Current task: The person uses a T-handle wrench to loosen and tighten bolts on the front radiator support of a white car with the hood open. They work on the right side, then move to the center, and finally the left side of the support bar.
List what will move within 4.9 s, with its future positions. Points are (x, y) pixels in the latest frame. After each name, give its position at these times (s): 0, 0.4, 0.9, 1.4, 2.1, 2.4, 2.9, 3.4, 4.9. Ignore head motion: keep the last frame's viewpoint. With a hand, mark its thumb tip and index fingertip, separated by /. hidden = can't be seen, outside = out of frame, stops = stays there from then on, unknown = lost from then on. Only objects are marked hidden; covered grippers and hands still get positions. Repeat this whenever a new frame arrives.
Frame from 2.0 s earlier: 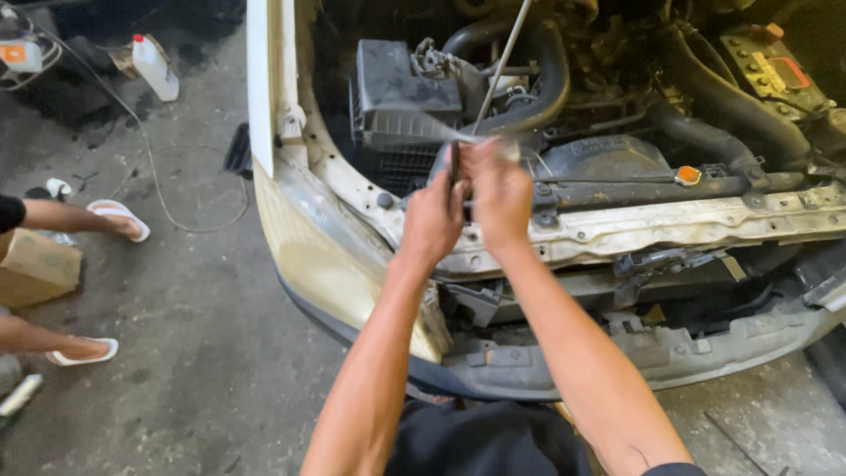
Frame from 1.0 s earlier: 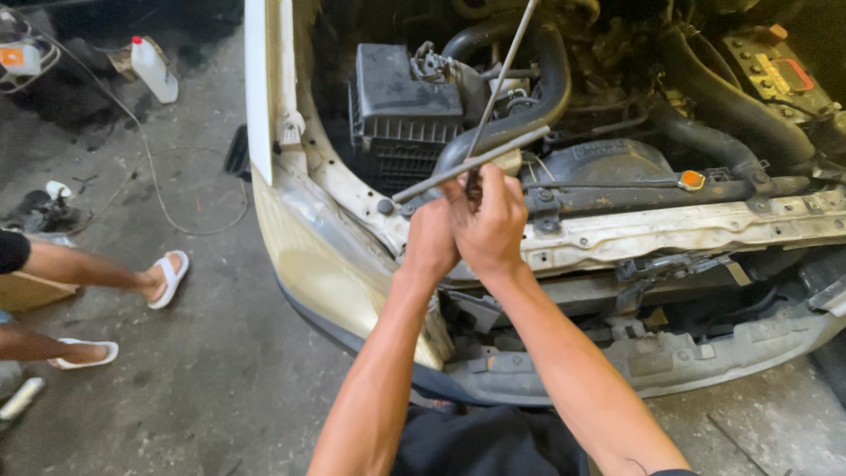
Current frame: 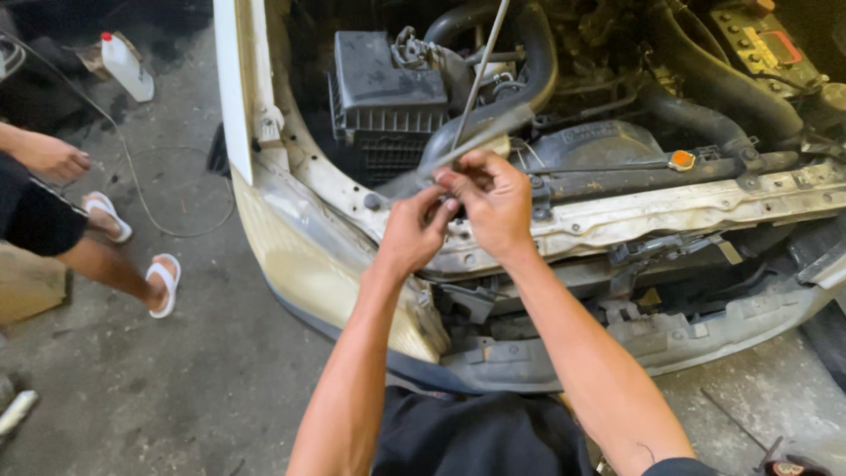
metal T-handle wrench: (456, 159) (468, 178) (516, 165) (739, 133) (739, 215) (747, 195) (752, 193) (820, 221) outside
left hand: (452, 204)/(449, 193) (465, 212)/(453, 189) (454, 230)/(443, 224) (427, 230)/(441, 238) (438, 246)/(439, 247) (439, 249)/(438, 250) (441, 243)/(438, 250) (437, 243)/(434, 248) (801, 46)/(795, 40)
right hand: (443, 173)/(448, 161) (448, 181)/(460, 160) (503, 159)/(481, 165) (738, 108)/(683, 122) (738, 193)/(701, 200) (745, 175)/(707, 184) (746, 170)/(714, 181) outside/(814, 202) outside

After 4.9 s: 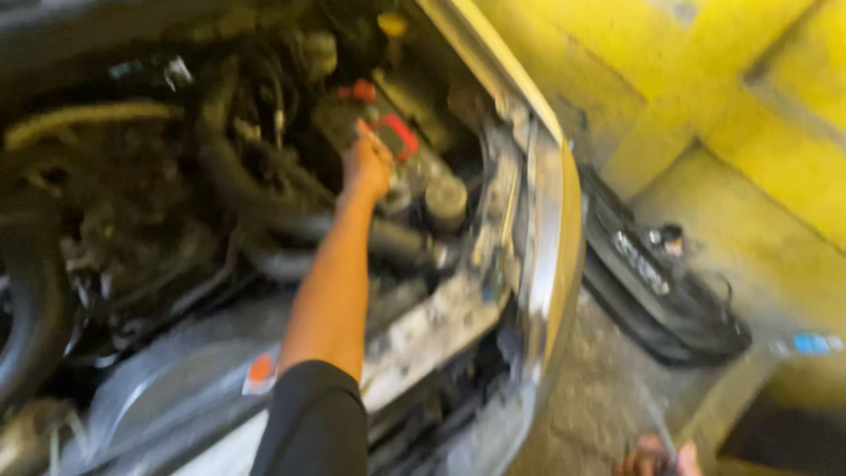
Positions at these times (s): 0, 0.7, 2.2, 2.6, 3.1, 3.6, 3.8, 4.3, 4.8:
metal T-handle wrench: (664, 439) (565, 332) (384, 289) (337, 320) (359, 332) (358, 330) (358, 311) (337, 286) (343, 253)
left hand: (383, 151)/(376, 145) (382, 153)/(384, 139) (310, 308)/(289, 287) (276, 311)/(265, 326) (351, 342)/(286, 375) (316, 316)/(300, 353) (310, 319)/(309, 363) (393, 336)/(365, 331) (381, 315)/(383, 298)
right hand: (698, 443)/(649, 431) (597, 350)/(565, 358) (379, 266)/(346, 290) (331, 267)/(324, 295) (391, 239)/(367, 282) (351, 244)/(359, 289) (339, 241)/(353, 273) (281, 285)/(340, 286) (314, 287)/(324, 233)

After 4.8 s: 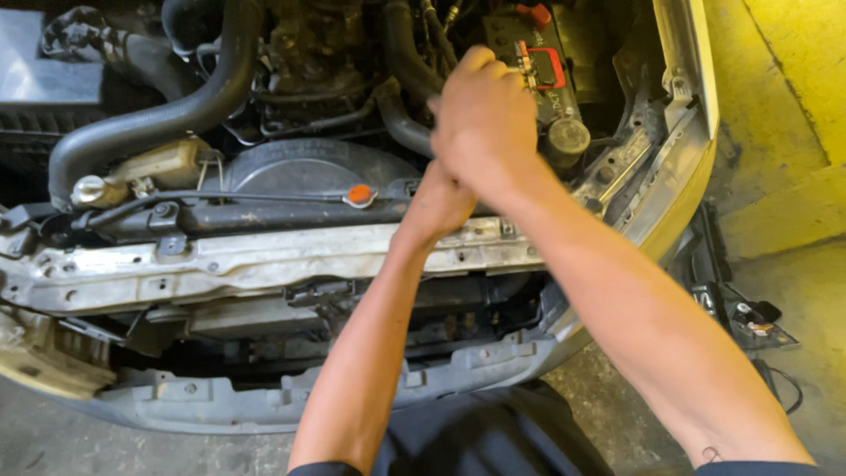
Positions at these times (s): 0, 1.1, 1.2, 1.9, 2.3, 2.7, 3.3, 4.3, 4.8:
metal T-handle wrench: (489, 99) (500, 158) (509, 145) (567, 139) (439, 380) (408, 399) (381, 403) (374, 380) (370, 367)
left hand: (487, 170)/(492, 162) (406, 152)/(454, 161) (415, 144)/(457, 160) (315, 239)/(331, 241) (375, 335)/(384, 326) (395, 333)/(393, 312) (384, 335)/(370, 306) (360, 412)/(379, 417) (379, 357)/(383, 356)
right hand: (456, 113)/(490, 66) (361, 170)/(400, 191) (376, 158)/(412, 174) (637, 73)/(602, 102) (479, 397)/(473, 384) (418, 435)/(407, 432) (390, 434)/(377, 429) (370, 445)/(382, 424) (381, 440)/(380, 430)

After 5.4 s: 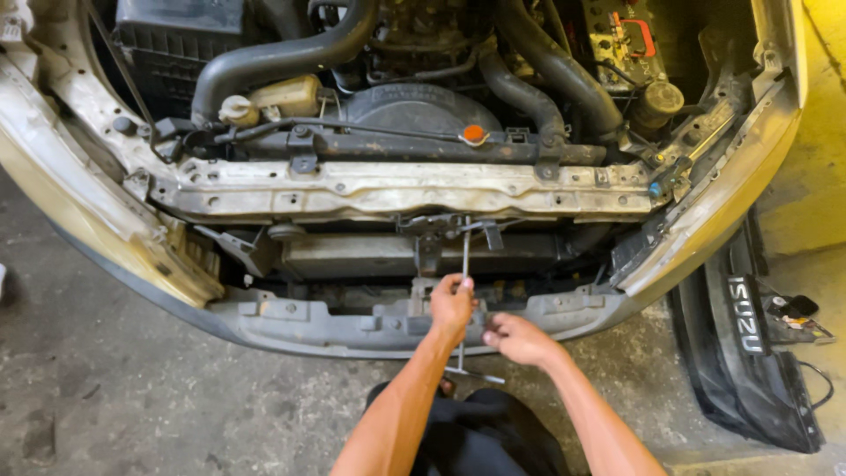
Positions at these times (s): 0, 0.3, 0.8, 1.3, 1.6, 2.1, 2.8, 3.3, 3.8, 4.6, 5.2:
metal T-handle wrench: (464, 311) (473, 310) (469, 310) (471, 308) (472, 311) (450, 329) (432, 323) (430, 329) (432, 330) (437, 344) (419, 340)
left hand: (468, 279)/(471, 282) (471, 274)/(476, 275) (468, 269)/(472, 266) (478, 268)/(475, 266) (474, 268)/(474, 263) (452, 292)/(442, 291) (438, 285)/(434, 285) (438, 368)/(413, 382) (429, 357)/(436, 379) (433, 410)/(433, 401) (443, 409)/(431, 408)
right hand: (487, 340)/(478, 332) (474, 339)/(466, 329) (481, 349)/(463, 326) (469, 347)/(472, 338) (467, 343)/(468, 335) (453, 366)/(444, 359) (429, 364)/(424, 361) (435, 387)/(439, 389) (432, 347)/(430, 349) (427, 340)/(423, 328) (417, 332)/(416, 318)

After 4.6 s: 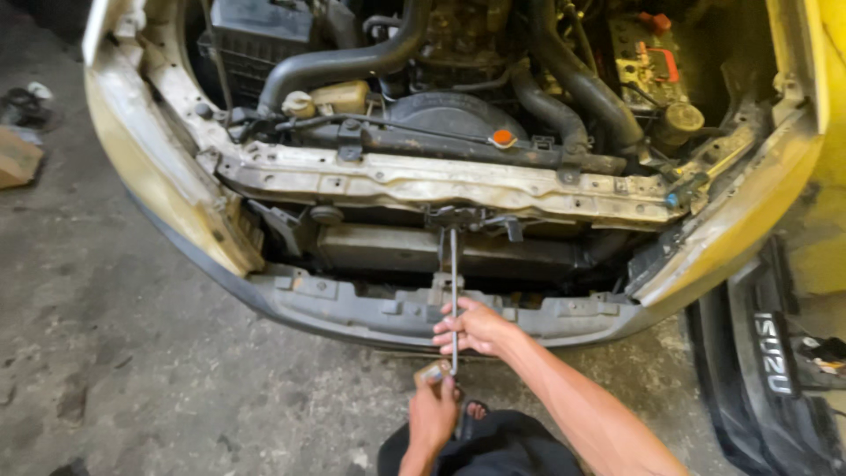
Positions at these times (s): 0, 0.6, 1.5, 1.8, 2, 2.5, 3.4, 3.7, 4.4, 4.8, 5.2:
metal T-handle wrench: (455, 324) (438, 318) (457, 321) (450, 323) (448, 323) (450, 318) (448, 325) (449, 327) (448, 323) (458, 324) (543, 303)
left hand: (447, 381)/(447, 373) (456, 381)/(444, 380) (445, 383)/(441, 388) (429, 362)/(458, 379) (444, 372)/(446, 383) (427, 293)/(421, 296) (456, 229)/(461, 233) (456, 224)/(461, 234) (458, 225)/(463, 232) (455, 229)/(463, 234) (535, 160)/(534, 158)
right hand: (445, 321)/(442, 310) (436, 311)/(436, 300) (444, 318)/(447, 302) (450, 320)/(448, 298) (441, 320)/(448, 299) (451, 319)/(439, 310) (448, 322)/(443, 317) (443, 329)/(443, 320) (443, 326)/(446, 319) (465, 343)/(452, 332) (542, 345)/(539, 328)

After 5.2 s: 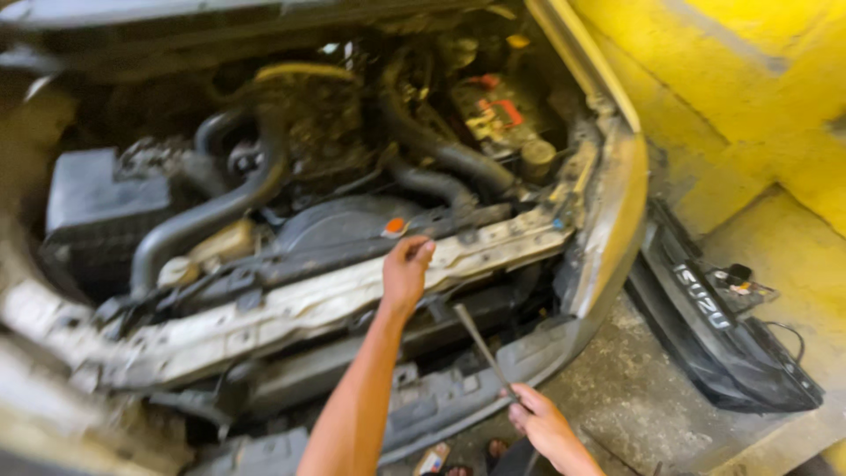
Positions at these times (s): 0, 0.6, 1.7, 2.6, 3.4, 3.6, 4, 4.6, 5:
metal T-handle wrench: (494, 366) (578, 231) (420, 327) (371, 418) (358, 422) (359, 428) (352, 448) (393, 434) (406, 433)
left hand: (428, 247)/(427, 244) (504, 131)/(498, 130) (441, 406)/(426, 372) (384, 468)/(396, 465) (357, 467)/(364, 467) (354, 468)/(362, 474) outside outside (406, 472)/(412, 473)
right hand: (510, 410)/(501, 394) (588, 266)/(587, 254) (420, 339)/(418, 337) (356, 407)/(357, 394) (355, 429)/(349, 406) (376, 380)/(385, 369) (399, 357)/(391, 325) (391, 381)/(401, 385) (395, 413)/(394, 410)

